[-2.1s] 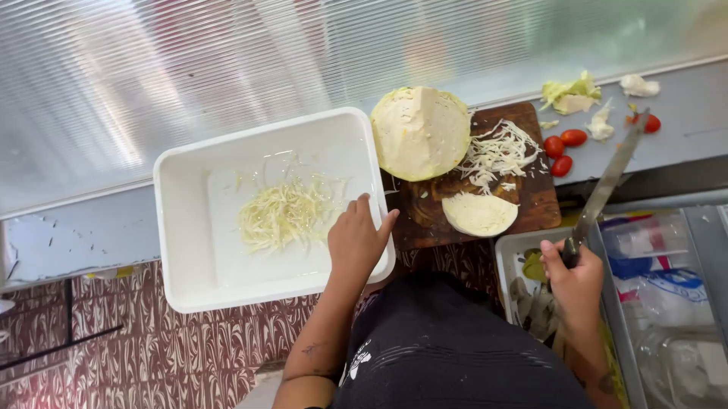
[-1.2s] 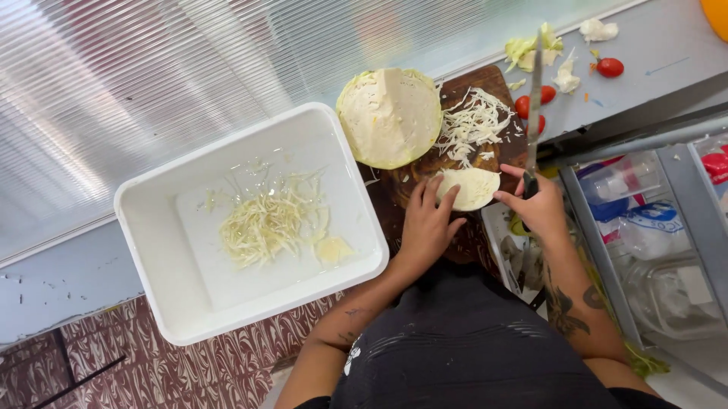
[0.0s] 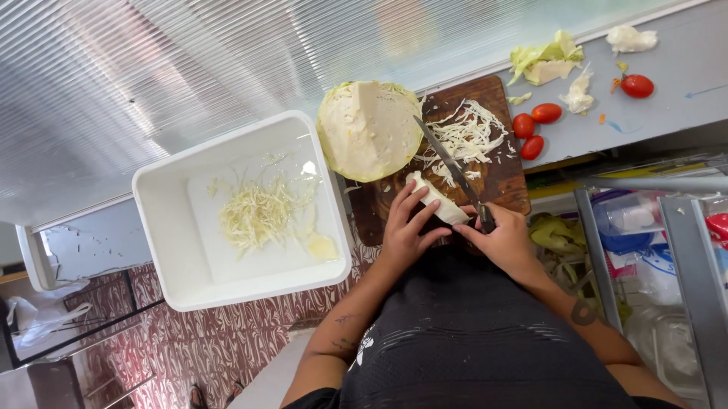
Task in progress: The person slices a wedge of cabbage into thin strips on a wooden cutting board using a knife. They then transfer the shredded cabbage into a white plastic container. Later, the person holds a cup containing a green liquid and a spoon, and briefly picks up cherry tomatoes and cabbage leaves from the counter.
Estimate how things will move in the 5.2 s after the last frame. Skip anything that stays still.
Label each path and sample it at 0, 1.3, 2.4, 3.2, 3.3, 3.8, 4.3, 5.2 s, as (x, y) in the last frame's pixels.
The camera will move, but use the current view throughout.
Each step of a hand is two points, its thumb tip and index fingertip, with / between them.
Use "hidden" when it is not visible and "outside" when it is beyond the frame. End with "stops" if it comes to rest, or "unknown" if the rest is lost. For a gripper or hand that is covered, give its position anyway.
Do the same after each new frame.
large kitchen knife with black handle: (452, 168) (481, 232) (470, 222) (475, 222) (475, 220) (470, 215) (468, 191) (466, 200)
small cabbage wedge: (438, 200) (446, 195) (448, 195) stops
left hand: (451, 226)/(438, 200) (460, 222)/(436, 181) (462, 221)/(441, 181) (468, 222)/(448, 182) (468, 220)/(448, 179) (466, 218)/(441, 177) (471, 221)/(451, 181) (467, 219)/(444, 183)
right hand: (454, 224)/(479, 227) (497, 299)/(493, 253) (480, 276)/(476, 229) (494, 285)/(482, 239) (492, 281)/(482, 234) (505, 294)/(484, 242) (496, 252)/(482, 214) (491, 263)/(480, 223)

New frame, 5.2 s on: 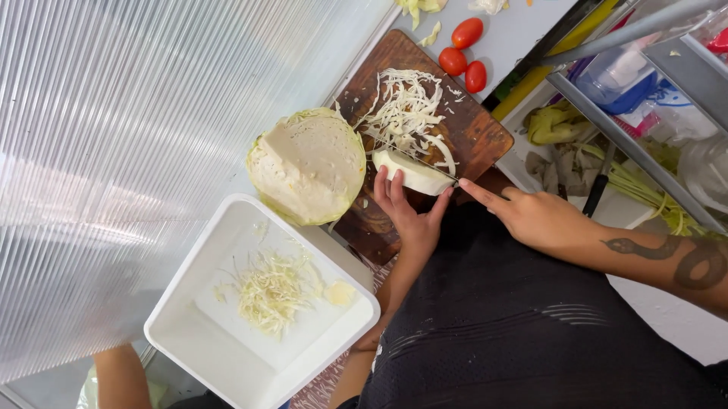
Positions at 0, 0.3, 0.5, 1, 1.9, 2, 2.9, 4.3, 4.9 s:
large kitchen knife with black handle: (436, 169) (455, 178) (447, 186) (464, 179) (441, 131) (444, 124) (382, 115) (496, 73) (447, 91)
small cabbage wedge: (415, 174) (413, 175) (414, 174) (417, 167) (422, 174) (420, 174) (396, 179) (441, 168) (428, 178)
left hand: (447, 189)/(401, 173) (446, 192)/(401, 178) (446, 190)/(393, 173) (442, 189)/(396, 171) (412, 193)/(417, 178) (412, 191)/(414, 175) (425, 201)/(384, 179) (402, 171)/(401, 147) (401, 194)/(389, 158)
right hand: (498, 215)/(464, 183) (509, 228)/(483, 190) (526, 246)/(476, 203) (502, 223)/(480, 184) (501, 196)/(485, 156) (492, 198)/(490, 142) (412, 189)/(417, 159) (435, 205)/(463, 142) (439, 209)/(450, 152)

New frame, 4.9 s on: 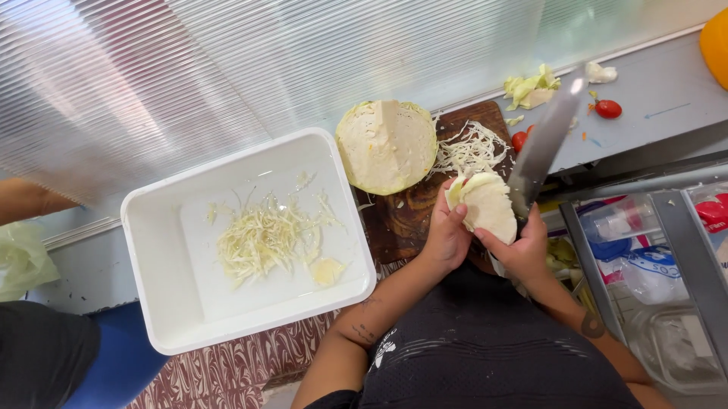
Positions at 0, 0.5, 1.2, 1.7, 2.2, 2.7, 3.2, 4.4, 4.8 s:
large kitchen knife with black handle: (540, 150) (455, 167) (490, 158) (529, 146) (523, 145) (514, 153) (472, 168) (506, 219) (507, 219)
small cabbage wedge: (486, 206) (461, 214) (469, 216) (475, 204) (470, 209) (466, 209) (456, 217) (471, 214) (463, 230)
left hand: (463, 204)/(461, 179) (414, 181)/(454, 191) (423, 173)/(444, 191) (421, 187)/(453, 183) (415, 179)/(450, 189) (424, 181)/(446, 174) (459, 196)/(432, 175) (487, 252)/(460, 196) (482, 271)/(452, 212)
right hand: (480, 233)/(514, 194) (467, 236)/(484, 203) (473, 231)/(501, 200) (483, 223)/(509, 190) (469, 224)/(499, 194) (470, 224)/(502, 202) (460, 244)/(483, 211) (541, 282)/(536, 243) (559, 271)/(538, 238)

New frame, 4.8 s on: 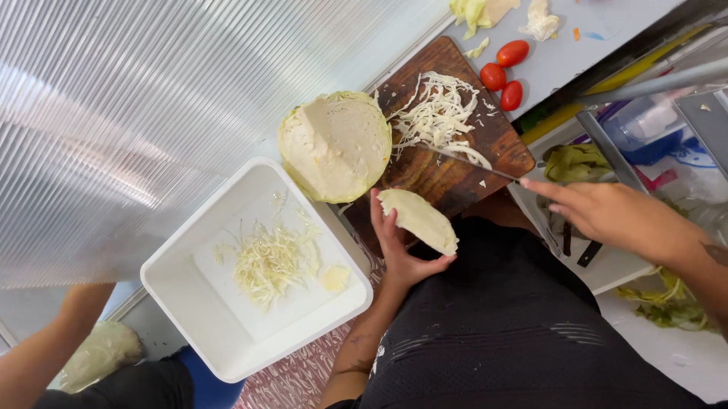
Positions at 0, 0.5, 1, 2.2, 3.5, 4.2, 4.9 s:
large kitchen knife with black handle: (487, 169) (477, 200) (475, 205) (462, 204) (467, 195) (454, 191) (460, 193)
small cabbage wedge: (419, 220) (438, 183) (442, 183) (439, 184) (441, 174) (433, 181) (430, 177)
left hand: (455, 254)/(396, 210) (473, 213)/(418, 170) (469, 212)/(424, 177) (465, 215)/(420, 186) (469, 208)/(424, 175) (464, 214)/(414, 186) (457, 210)/(409, 181)
right hand: (558, 213)/(527, 180) (527, 266)/(503, 214) (539, 275)/(503, 221) (513, 253)/(522, 232) (519, 245)/(542, 245) (500, 241)/(521, 239) (506, 247)/(531, 246)

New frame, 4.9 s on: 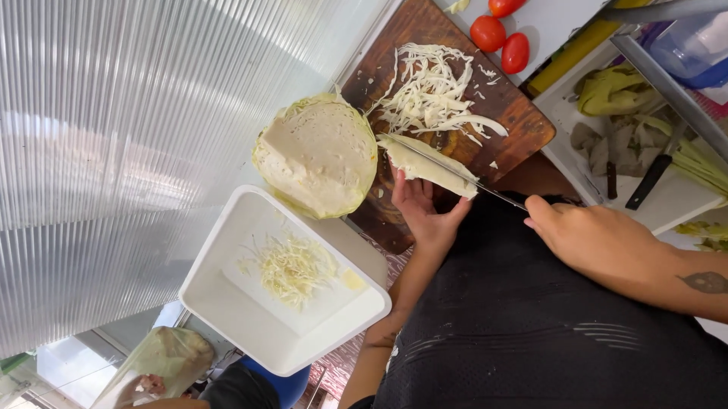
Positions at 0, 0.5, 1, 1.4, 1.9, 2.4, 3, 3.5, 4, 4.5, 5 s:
large kitchen knife with black handle: (466, 178) (456, 175) (442, 168) (449, 167) (452, 171) (459, 176) (484, 152) (464, 119) (472, 92) (474, 125) (553, 126)
small cabbage wedge: (429, 166) (424, 164) (423, 166) (420, 165) (413, 162) (409, 162) (414, 193) (404, 180) (396, 196) (380, 197) (380, 197)
left hand: (466, 198)/(406, 175) (463, 197)/(401, 174) (457, 192)/(397, 172) (456, 192)/(397, 174) (459, 187)/(380, 172) (448, 191)/(384, 169) (443, 233)/(385, 193) (395, 220)/(393, 175) (404, 226)/(354, 203) (465, 169)/(452, 149) (457, 124)/(393, 80)
right hand: (528, 235)/(557, 231) (512, 227)/(537, 222) (492, 210)/(506, 198) (528, 220)/(516, 203) (517, 221)/(510, 200) (542, 237)/(528, 213) (518, 192)/(540, 181) (513, 179)/(526, 141) (526, 162)/(560, 123) (533, 189)/(564, 150) (610, 214)/(657, 160)

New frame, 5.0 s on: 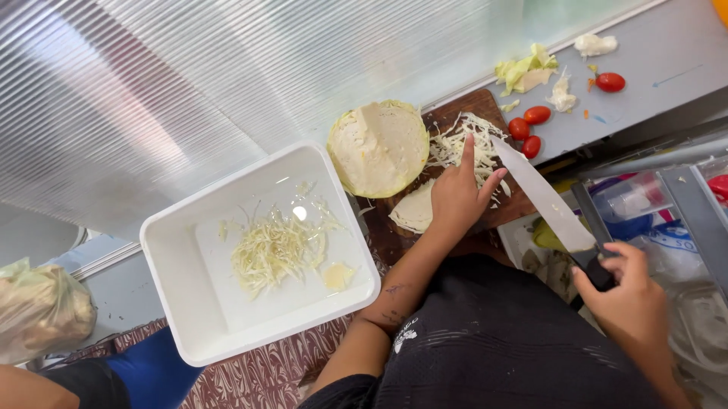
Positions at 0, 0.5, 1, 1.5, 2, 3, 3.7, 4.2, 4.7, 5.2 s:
large kitchen knife with black handle: (552, 207) (551, 198) (567, 188) (553, 199) (529, 198) (460, 179) (483, 148) (474, 149) (460, 152) (466, 151)
small cabbage wedge: (415, 208) (415, 208) (416, 212) (443, 206) (442, 203) (455, 211) (456, 206) (455, 210) stops
left hand: (503, 172)/(470, 133) (519, 201)/(512, 155) (509, 206)/(492, 188) (449, 227)/(427, 195) (432, 220)/(431, 202) (459, 219)/(472, 214) (466, 235)/(445, 195) (460, 234)/(436, 191) (455, 236)/(433, 193) (459, 249)/(436, 207)
right hand: (577, 276)/(609, 248) (571, 254)/(606, 225) (582, 254)/(626, 229) (580, 260)/(618, 237) (561, 270)/(590, 240) (471, 238)/(489, 212) (469, 222)/(492, 199) (469, 226)/(482, 200) (464, 224)/(469, 203) (465, 223)/(477, 200)

